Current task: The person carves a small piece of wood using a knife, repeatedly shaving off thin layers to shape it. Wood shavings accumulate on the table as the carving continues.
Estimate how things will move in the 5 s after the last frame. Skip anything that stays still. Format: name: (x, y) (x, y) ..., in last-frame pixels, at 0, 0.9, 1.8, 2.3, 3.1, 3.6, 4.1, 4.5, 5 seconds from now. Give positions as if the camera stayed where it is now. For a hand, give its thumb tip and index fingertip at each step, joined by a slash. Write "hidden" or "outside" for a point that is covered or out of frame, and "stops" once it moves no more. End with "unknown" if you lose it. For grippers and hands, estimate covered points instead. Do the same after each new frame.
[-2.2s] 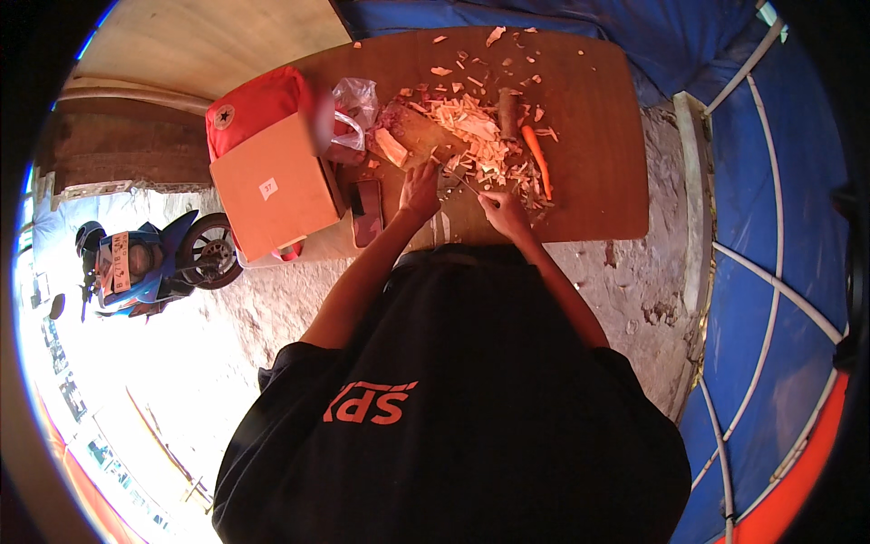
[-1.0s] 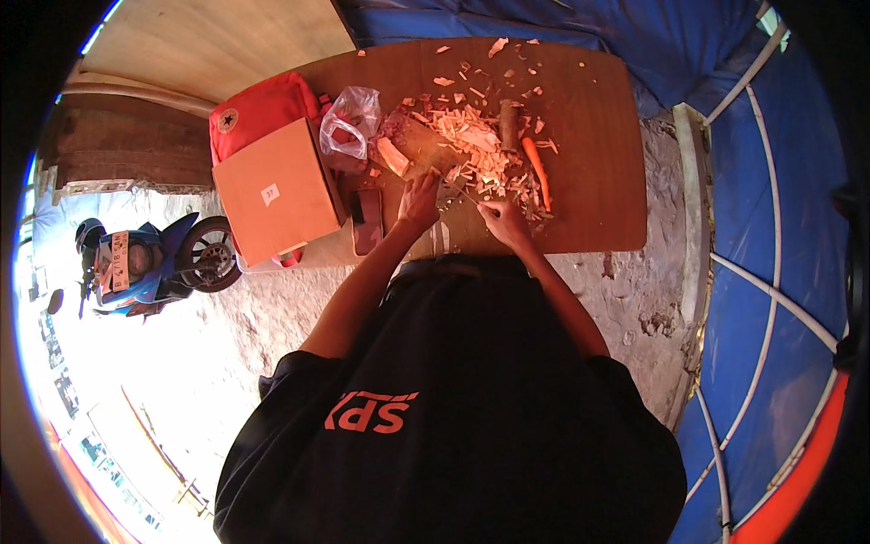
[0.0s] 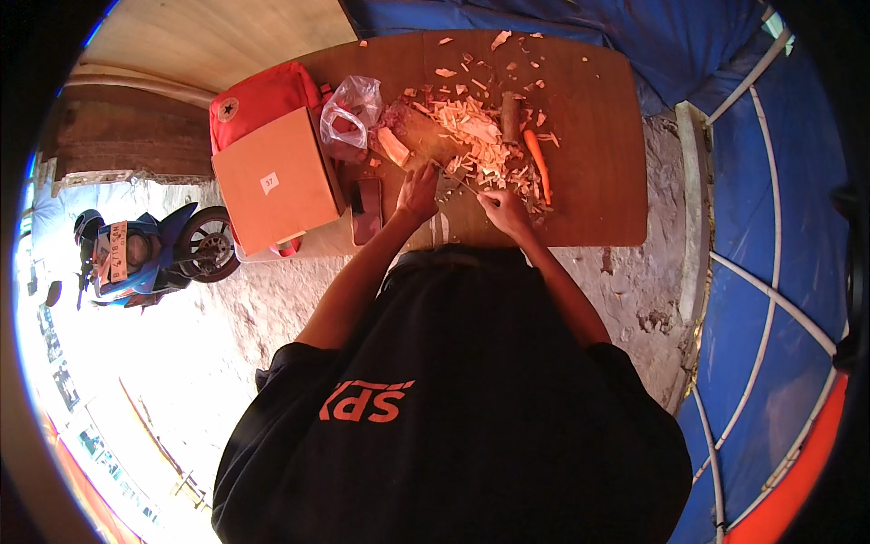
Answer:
knife with dark handle: (464, 184) (483, 178) (526, 199) (553, 219) (514, 190) (489, 191) (500, 197) (500, 195) (470, 171)
small pale piece of wood: (480, 129) (480, 129) (480, 129) (462, 127) (431, 124) (412, 145) (427, 139) (428, 142) (434, 159)
left hand: (430, 198)/(435, 168) (429, 201)/(436, 168) (450, 169)/(445, 156) (460, 135)/(464, 121) (423, 118)/(437, 128) (406, 130)/(423, 134) (413, 130)/(432, 141) (431, 149)/(435, 152) (436, 166)/(426, 150)
right hand: (479, 196)/(480, 192) (485, 182)/(486, 180) (532, 212)/(530, 211) (562, 236)/(555, 238) (521, 202)/(520, 198) (490, 200)/(492, 192) (506, 216)/(509, 208) (503, 220)/(506, 216) (489, 203)/(496, 212)

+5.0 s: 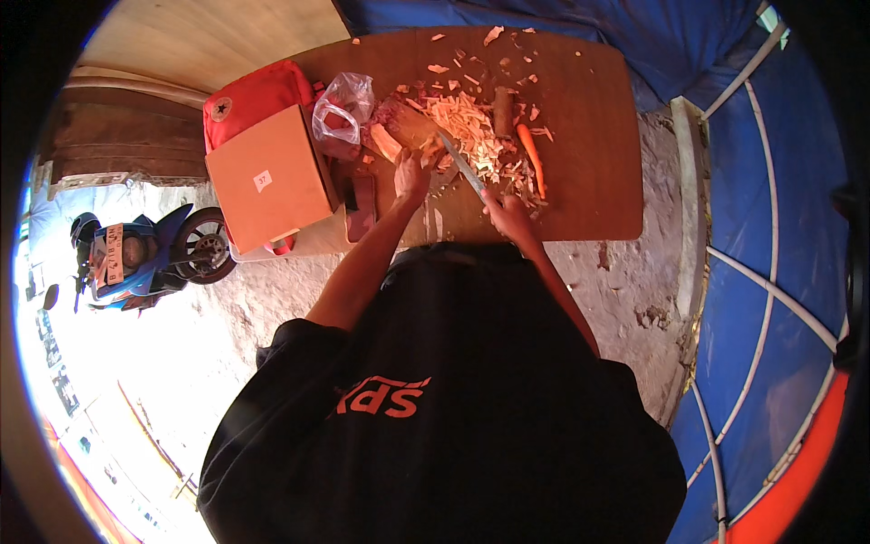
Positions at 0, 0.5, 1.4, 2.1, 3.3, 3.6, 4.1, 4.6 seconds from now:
knife with dark handle: (464, 166) (457, 166) (444, 175) (453, 175) (447, 186) (439, 182) (427, 169) (444, 170)
left hand: (429, 162)/(419, 146) (425, 164)/(427, 154) (428, 164)/(427, 167) (421, 158)/(404, 162) (418, 184)/(420, 168) (417, 186)/(421, 170) (416, 189)/(419, 168) (411, 190)/(419, 162)
right hand: (483, 198)/(490, 207) (460, 184)/(481, 206) (454, 186)/(474, 214) (471, 191)/(490, 218) (459, 199)/(479, 223) (457, 199)/(476, 224) (438, 184)/(460, 206) (457, 189)/(476, 215)

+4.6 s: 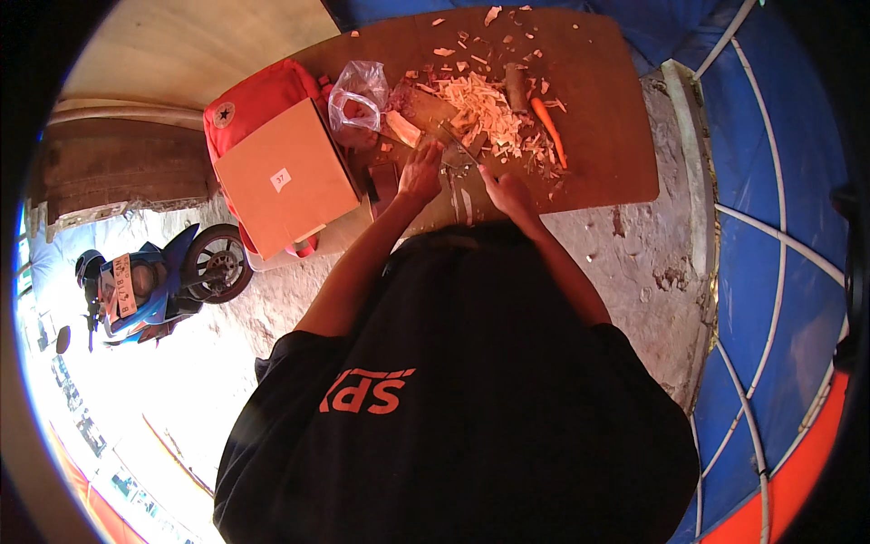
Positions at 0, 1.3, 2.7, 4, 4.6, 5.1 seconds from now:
left hand: (433, 174)/(438, 144) (434, 175)/(438, 150) (440, 189)/(438, 148) stops

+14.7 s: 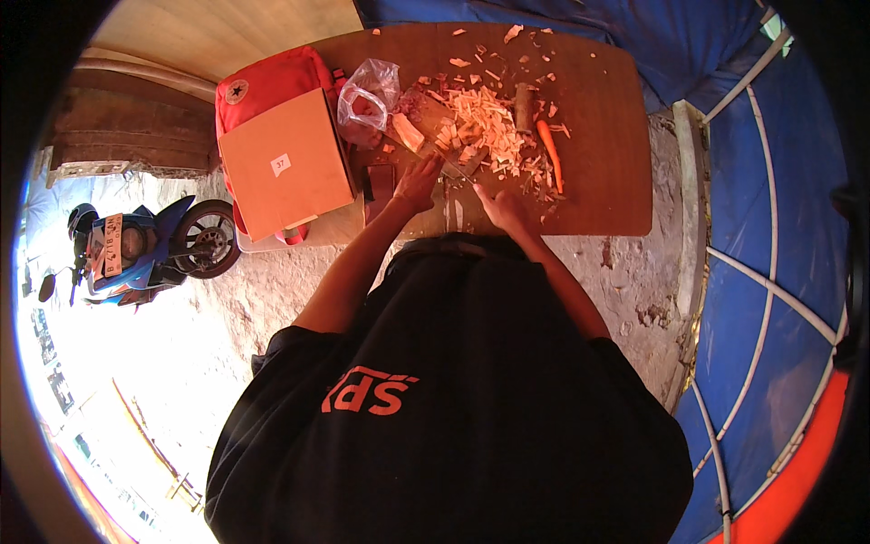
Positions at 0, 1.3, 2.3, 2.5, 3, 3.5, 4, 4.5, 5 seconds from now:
knife with dark handle: (461, 171) (496, 177) (469, 177) (476, 168) (465, 173) (463, 179) (468, 187) (504, 197) (521, 192)
left hand: (428, 199)/(442, 157) (437, 181)/(447, 148) (422, 149)/(425, 153) (431, 151)/(433, 157) (435, 155)/(434, 165) (435, 156)/(436, 165) (440, 154)/(436, 165) (440, 154)/(432, 161) (459, 146)/(458, 152)
right hand: (476, 187)/(498, 205) (508, 194)/(520, 221) (488, 190)/(507, 213) (485, 183)/(506, 204) (482, 189)/(499, 221) (474, 193)/(493, 225) (476, 202)/(492, 222) (516, 223)/(516, 255) (531, 218)/(526, 252)

